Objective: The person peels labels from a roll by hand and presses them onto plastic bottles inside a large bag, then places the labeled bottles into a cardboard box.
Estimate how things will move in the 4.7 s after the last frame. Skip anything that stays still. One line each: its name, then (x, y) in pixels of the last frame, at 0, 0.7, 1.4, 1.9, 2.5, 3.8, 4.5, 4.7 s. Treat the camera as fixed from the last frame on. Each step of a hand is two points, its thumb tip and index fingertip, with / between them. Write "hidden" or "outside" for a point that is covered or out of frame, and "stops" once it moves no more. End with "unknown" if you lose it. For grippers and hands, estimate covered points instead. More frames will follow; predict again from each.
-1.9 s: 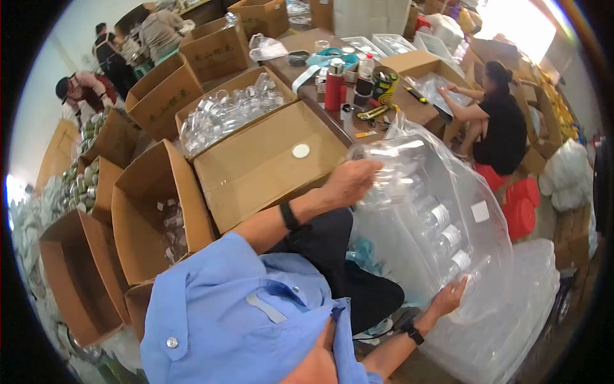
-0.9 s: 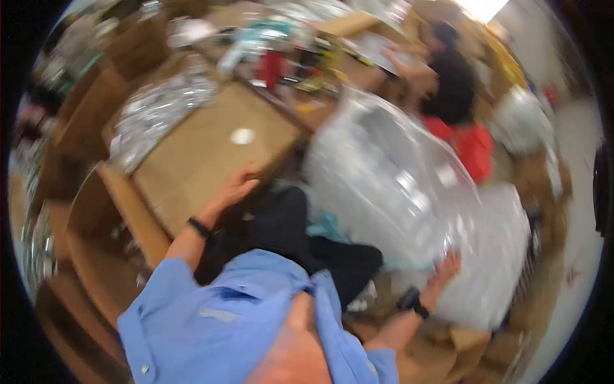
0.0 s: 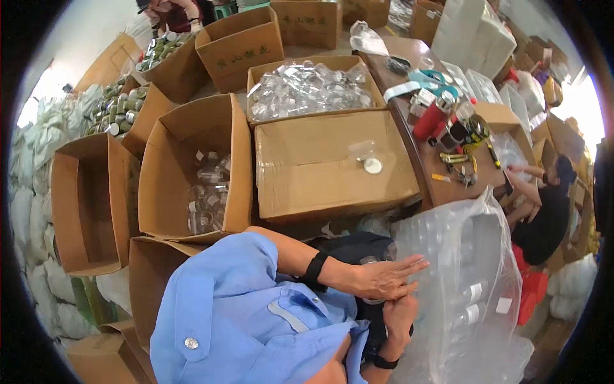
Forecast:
pair of clear plastic bottles: (382, 274) (386, 263) (377, 268) (375, 231) (186, 152) hidden hidden hidden
clear plastic bottle: (362, 150) (362, 150) (362, 150) (362, 150) (362, 150) (363, 153) (205, 142) hidden
blue backing strip of white labels: hidden hidden hidden hidden hidden (397, 297) (399, 283) (389, 284)
left hand: (398, 291)/(418, 282) (391, 251)/(417, 241) (386, 259)/(408, 267) (367, 217)/(381, 217) (222, 138)/(223, 118) (360, 167)/(355, 149) (214, 150)/(196, 133) (308, 185)/(308, 172)
right hand: (391, 292)/(396, 285) (396, 266)/(409, 254) (392, 274)/(400, 263) (408, 257)/(418, 239) (393, 263)/(400, 248) (408, 323)/(419, 317) (413, 283)/(424, 271) (401, 284)/(410, 269)

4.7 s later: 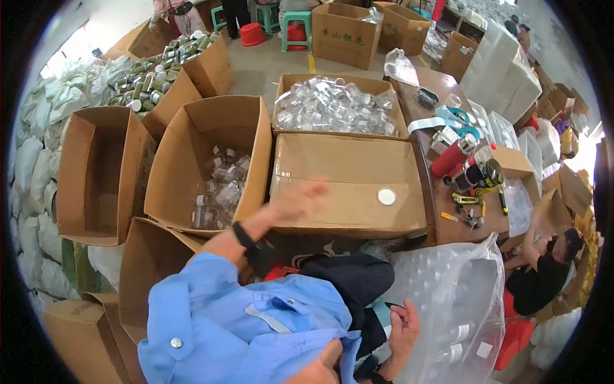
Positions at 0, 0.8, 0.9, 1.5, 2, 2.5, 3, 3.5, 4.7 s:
pair of labeled clear plastic bottles: (453, 343) (453, 343) (453, 343) (453, 343) (441, 294) (211, 152) hidden hidden hidden
blue backing strip of white labels: (382, 313) (429, 370) (429, 368) (419, 380) (411, 367) (409, 338) (409, 355) (416, 353) (411, 368)
left hand: (322, 205)/(325, 192) (406, 338)/(429, 337) (414, 334)/(435, 333) (427, 355)/(445, 350) (431, 320)/(443, 310) (234, 168)/(223, 151) (395, 325)/(421, 310) (400, 323)/(423, 322) (394, 347)/(395, 346)
right hand: (394, 315)/(405, 301) (409, 354)/(428, 343) (409, 357)/(426, 346) (405, 378)/(415, 377) (413, 372)/(425, 370) (422, 338)/(435, 331) (401, 344)/(417, 330) (396, 352)/(415, 339) (393, 351)/(412, 338)

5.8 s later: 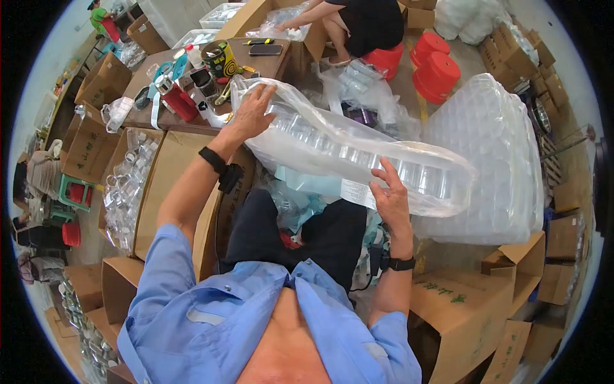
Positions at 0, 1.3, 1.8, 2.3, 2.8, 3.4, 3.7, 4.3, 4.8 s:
blue backing strip of white labels: (353, 192) (293, 170) (293, 170) (293, 170) (293, 170) hidden hidden hidden hidden
left hand: (272, 114)/(274, 85) (275, 103)/(271, 109) (275, 104)/(270, 107) (275, 106)/(270, 108) (276, 109)/(272, 102) (405, 160)/(420, 140) (434, 169)/(457, 157) (442, 171)/(458, 173) (453, 176)/(453, 175)
right hand: (373, 184)/(383, 158) (287, 151)/(288, 129) (278, 157)/(272, 151) (277, 175)/(267, 155) (315, 182)/(313, 164) (439, 186)/(465, 188) (442, 191)/(460, 191) (449, 208)/(454, 206) (444, 199)/(461, 201)

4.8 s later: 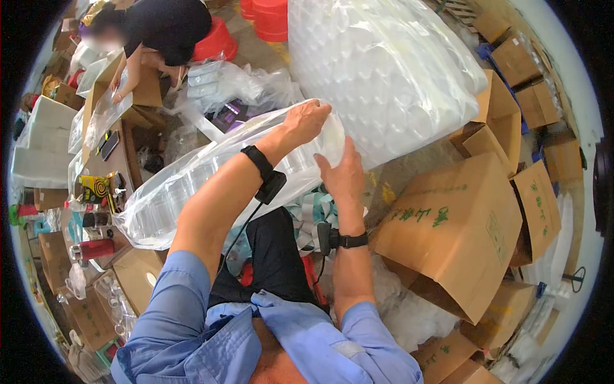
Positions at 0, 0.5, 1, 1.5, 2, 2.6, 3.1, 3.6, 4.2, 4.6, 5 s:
large plastic bag of clear bottles: (233, 173) (234, 173) (240, 178) (235, 183) (221, 185) (214, 183) (213, 179) (216, 179) (220, 180) (217, 188) (215, 189)
blue backing strip of white labels: hidden hidden hidden hidden (341, 195) (237, 251) (237, 251) (237, 251) (237, 251) (237, 251) (216, 276)
left hand: (320, 117)/(320, 116) (310, 120)/(323, 113) (310, 110)/(310, 106) (298, 115)/(304, 108) (167, 194)/(162, 176) (128, 224)/(121, 213) (129, 224)/(128, 222) (125, 209)/(126, 209) (128, 216)/(127, 210) (129, 238)/(121, 229) (171, 290)/(178, 264)
right hand: (322, 157)/(348, 139) (333, 166)/(345, 150) (341, 159)/(339, 151) (333, 162)/(331, 154) (346, 178)/(355, 168) (171, 259)/(161, 243) (155, 251)/(140, 236) (156, 250)/(142, 237) (157, 252)/(143, 240) (156, 259)/(141, 244) (176, 294)/(157, 279)

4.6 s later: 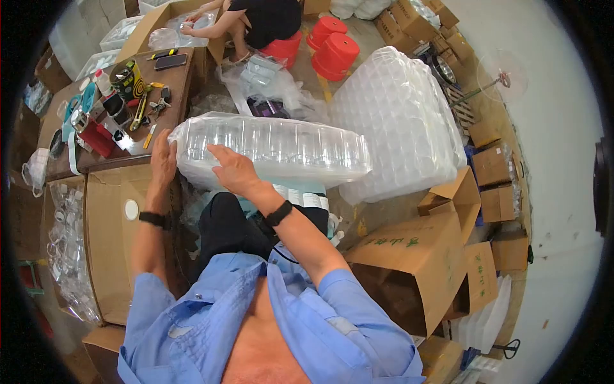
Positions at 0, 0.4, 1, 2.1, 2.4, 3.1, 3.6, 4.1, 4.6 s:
blue backing strip of white labels: (296, 197) (260, 214) (270, 211) (276, 207) (275, 219) (283, 212) (289, 215) stops
white printed label: hidden hidden (252, 213) (271, 207) (272, 215) (174, 134) (181, 130) hidden hidden
left hand: (172, 142)/(167, 129) (242, 197)/(254, 180) (254, 211)/(259, 184) (273, 219)/(272, 198) (275, 221)/(274, 208) (169, 131)/(168, 111) (172, 127)/(177, 104) (191, 125)/(191, 105) (206, 150)/(203, 131)
right hand: (217, 170)/(211, 148) (248, 201)/(237, 179) (289, 208)/(283, 184) (282, 206)/(279, 179) (277, 215)/(271, 190) (293, 211)/(291, 186) (299, 212)/(297, 188) (301, 212)/(299, 189) (293, 214)/(290, 190)

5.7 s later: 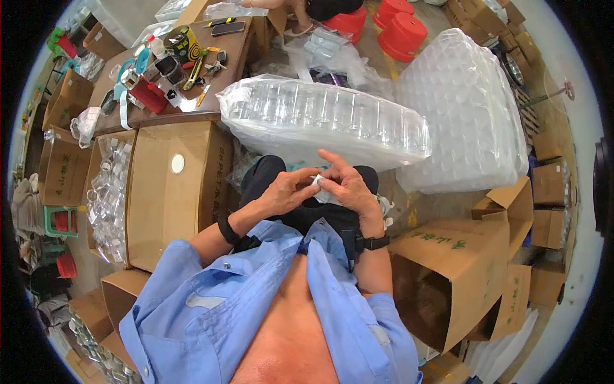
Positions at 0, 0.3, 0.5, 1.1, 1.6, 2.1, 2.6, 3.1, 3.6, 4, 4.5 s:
blue backing strip of white labels: (324, 191) (319, 191) (332, 180) (342, 191) (340, 189) (334, 191) (330, 183) (338, 195) (344, 184) (353, 193) (358, 195)
white printed label: (318, 181) (314, 182) (285, 142) (255, 86) (274, 96) (271, 100) (271, 100) (271, 100) (271, 100) hidden hidden
white printed label: hidden hidden hidden hidden hidden (332, 190) (316, 173) (333, 187) (306, 149) (280, 85) (300, 84)
left hand: (315, 190)/(317, 174) (308, 182)/(317, 176) (272, 139)/(275, 123) (251, 90)/(261, 69) (282, 101)/(277, 76) (309, 150)/(315, 126) (302, 161)/(310, 138) (330, 190)/(336, 185) (296, 144)/(303, 131) (276, 94)/(285, 74) (294, 93)/(309, 75)
right hand: (322, 184)/(321, 154) (327, 187)/(325, 157) (342, 182)/(344, 151) (350, 187)/(353, 158) (350, 187)/(353, 161) (341, 187)/(343, 157) (340, 187)/(343, 157) (336, 189)/(336, 157) (356, 188)/(358, 158) (361, 192)/(365, 162) (366, 193)/(371, 164)

